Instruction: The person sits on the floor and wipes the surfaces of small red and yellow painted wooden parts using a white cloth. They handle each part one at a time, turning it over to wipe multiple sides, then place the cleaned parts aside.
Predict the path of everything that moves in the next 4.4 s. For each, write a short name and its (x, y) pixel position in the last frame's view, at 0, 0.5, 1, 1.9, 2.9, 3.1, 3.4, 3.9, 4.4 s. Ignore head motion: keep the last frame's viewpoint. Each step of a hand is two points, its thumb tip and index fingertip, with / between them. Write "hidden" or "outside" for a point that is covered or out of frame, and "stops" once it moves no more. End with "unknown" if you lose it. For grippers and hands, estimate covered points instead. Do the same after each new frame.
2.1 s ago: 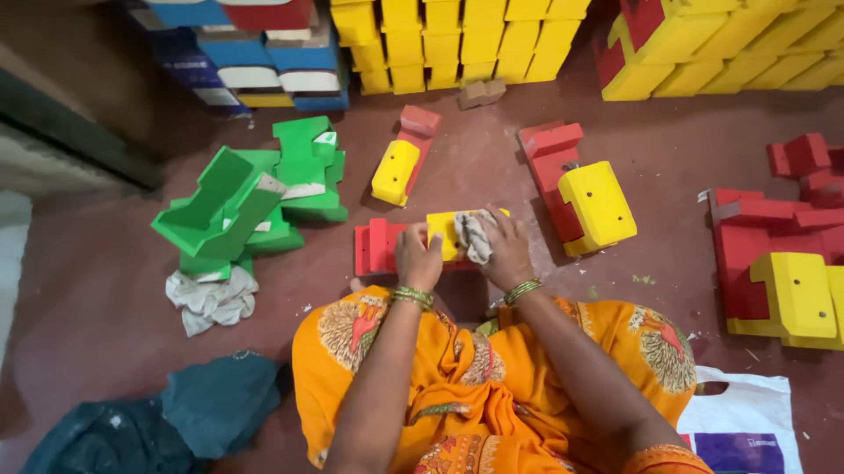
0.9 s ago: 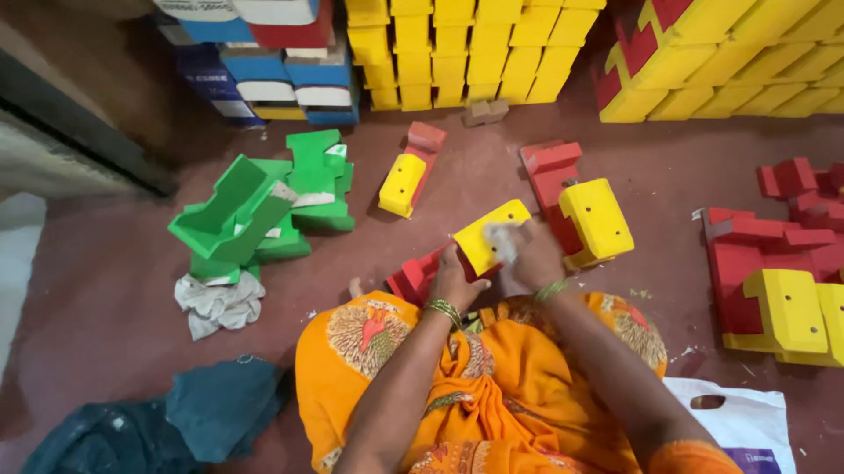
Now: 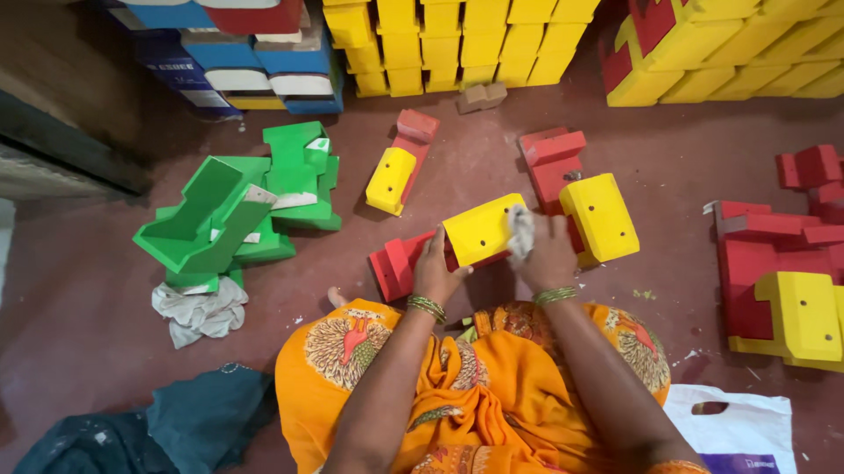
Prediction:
white wiping cloth: (520, 232) (510, 243) (508, 235) (510, 206) (510, 198) (456, 231) (496, 203) (488, 219) (480, 237)
left hand: (470, 271)/(437, 225) (463, 276)/(438, 223) (473, 269)/(442, 227) (474, 279)/(445, 241) (475, 277)/(445, 238) (471, 275)/(445, 242) (473, 276)/(444, 236) (466, 271)/(442, 233) (426, 252)/(383, 230)
right hand: (513, 253)/(531, 218) (504, 264)/(525, 228) (504, 261)/(518, 224) (504, 215)/(520, 192) (515, 210)/(515, 186) (463, 240)/(454, 217) (500, 212)/(502, 191) (501, 232)/(496, 206) (489, 254)/(489, 224)

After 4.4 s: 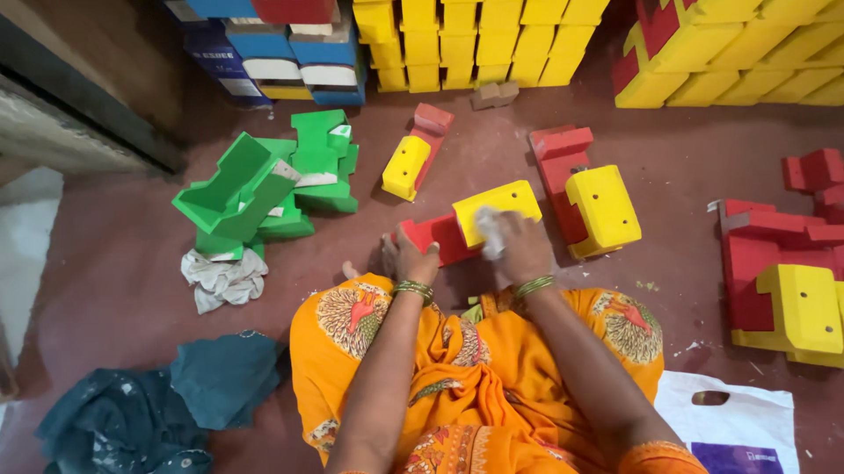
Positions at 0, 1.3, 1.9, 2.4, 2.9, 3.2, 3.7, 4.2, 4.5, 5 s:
white wiping cloth: (489, 232) (529, 214) (517, 219) (527, 214) (532, 211) (475, 237) (470, 243) (472, 246) (515, 213) (504, 203)
left hand: (436, 245)/(396, 222) (439, 254)/(396, 228) (445, 256)/(395, 232) stops
right hand: (497, 249)/(498, 218) (525, 237)/(541, 202) (515, 237)/(524, 206) (527, 233)/(532, 202) (528, 231)/(538, 200) (486, 254)/(482, 225) (483, 256)/(477, 229) (481, 258)/(481, 232) (516, 232)/(524, 201) (510, 222)/(513, 193)

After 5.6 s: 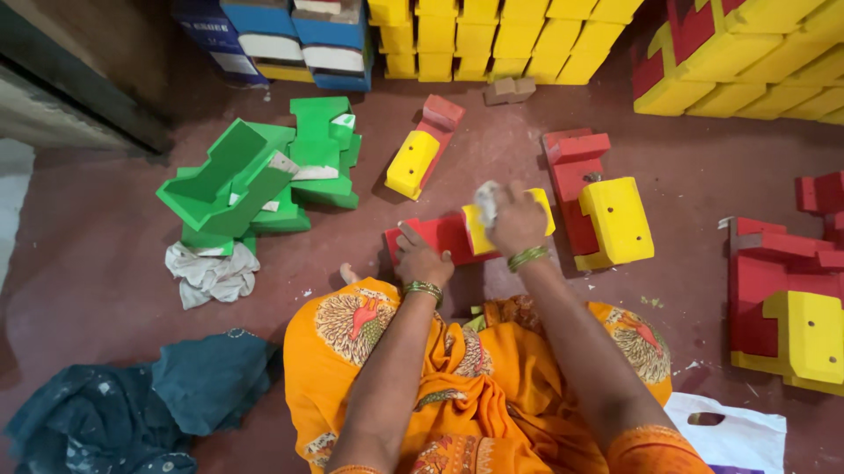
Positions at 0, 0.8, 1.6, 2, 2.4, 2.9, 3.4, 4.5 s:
red and yellow wooden toy truck body: (470, 233) (468, 228) (470, 229) (470, 229) (469, 230) (477, 225) (481, 225) (486, 223)
white wiping cloth: (488, 203) (547, 222) (530, 191) (519, 233) (531, 227) (540, 219) (470, 250) (443, 241)
left hand: (448, 254)/(397, 223) (446, 250)/(397, 219) (449, 255)/(398, 220) (450, 253)/(398, 219) (447, 255)/(396, 220) (449, 252)/(413, 239) (445, 249)/(419, 253) (442, 251)/(425, 244)
right hand: (494, 213)/(497, 188) (534, 240)/(555, 211) (536, 206)/(535, 182) (508, 252)/(529, 215) (524, 245)/(542, 212) (529, 210)/(543, 195) (472, 269)/(473, 252) (459, 251)/(440, 237)

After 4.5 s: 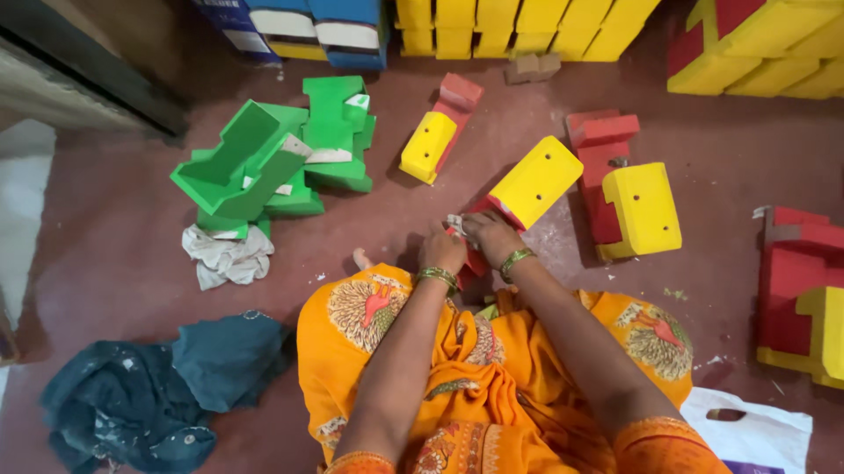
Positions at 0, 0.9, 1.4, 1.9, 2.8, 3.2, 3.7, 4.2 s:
white wiping cloth: (458, 225) (456, 222) (517, 237) (551, 219) (469, 237) (515, 261) (514, 236) (488, 240)
left hand: (457, 236)/(439, 228) (457, 234)/(440, 226) (458, 231)/(439, 224) (456, 233)/(438, 225) (443, 213)/(429, 208) (452, 217)/(438, 213) (492, 240)/(493, 207) (489, 237)/(467, 208)
right hand: (474, 236)/(455, 221) (467, 228)/(455, 215) (522, 249)/(531, 239) (545, 251)/(542, 215) (472, 276)/(456, 253) (525, 267)/(520, 254) (531, 243)/(523, 209) (489, 254)/(496, 218)

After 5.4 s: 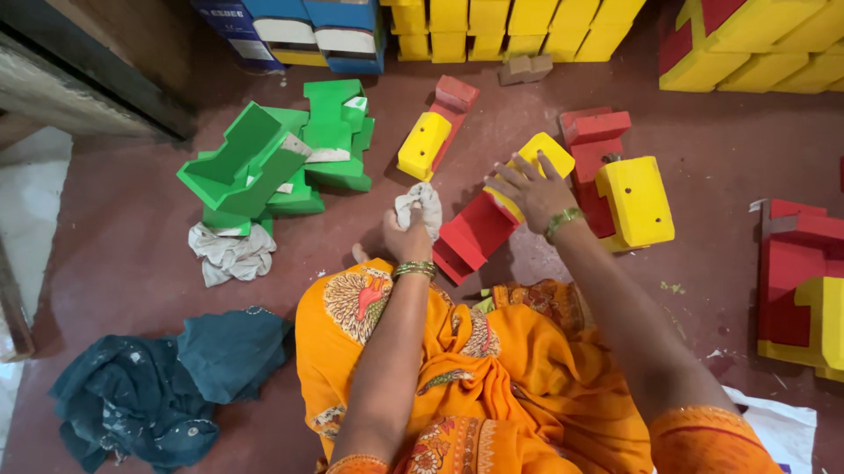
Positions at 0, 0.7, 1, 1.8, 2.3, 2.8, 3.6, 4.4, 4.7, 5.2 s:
red and yellow wooden toy truck body: (498, 207) (512, 210) (507, 210) (507, 209) (508, 211) (508, 215) (506, 207) (509, 212) (513, 212) (516, 209)
white wiping cloth: (419, 208) (417, 205) (449, 249) (465, 284) (464, 186) (447, 167) (474, 236) (505, 218) (470, 203) (482, 236)
left hand: (417, 204)/(411, 212) (423, 214)/(398, 206) (455, 264)/(452, 250) (457, 285)/(455, 280) (455, 199)/(458, 179) (464, 200)/(468, 194) (457, 235)/(469, 222) (476, 266)/(445, 212) (470, 264)/(449, 214) (481, 263)/(451, 213)
right hand: (528, 203)/(486, 176) (529, 226)/(508, 174) (523, 226)/(505, 173) (521, 225)/(506, 175) (527, 228)/(504, 176) (525, 234)/(504, 182) (500, 226)/(481, 203) (510, 242)/(504, 202) (484, 227)/(469, 199) (484, 245)/(482, 233)

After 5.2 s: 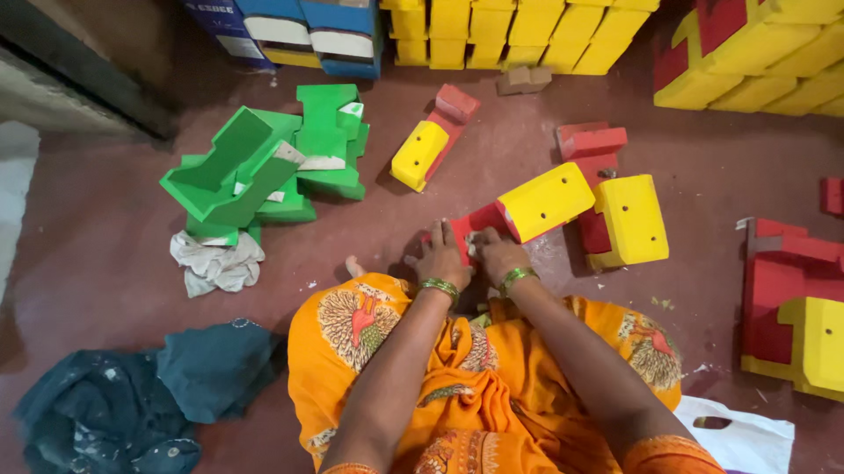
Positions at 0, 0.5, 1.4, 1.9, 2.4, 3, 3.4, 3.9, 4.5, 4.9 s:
red and yellow wooden toy truck body: (509, 219) (503, 221) (497, 223) (464, 234) (467, 239) (476, 234) (475, 232) (471, 231) (463, 234) (463, 234)
white wiping cloth: (473, 244) (546, 209) (557, 196) (525, 245) (520, 219) (514, 205) (476, 222) (569, 252) (552, 253) (546, 265)
left hand: (472, 272)/(443, 220) (470, 270)/(440, 219) (453, 277)/(441, 221) (480, 280)/(449, 216) (489, 266)/(455, 219) (496, 260)/(464, 215) (463, 203)/(484, 209) (490, 226)/(482, 206) (472, 233)/(464, 205) (473, 232)/(464, 204)
right hand: (475, 253)/(473, 240) (540, 224)/(550, 198) (547, 208)/(563, 184) (524, 262)/(536, 238) (526, 228)/(535, 210) (517, 211)/(525, 198) (478, 238)/(477, 217) (563, 242)/(576, 225) (543, 232)/(535, 227) (545, 234)/(539, 239)

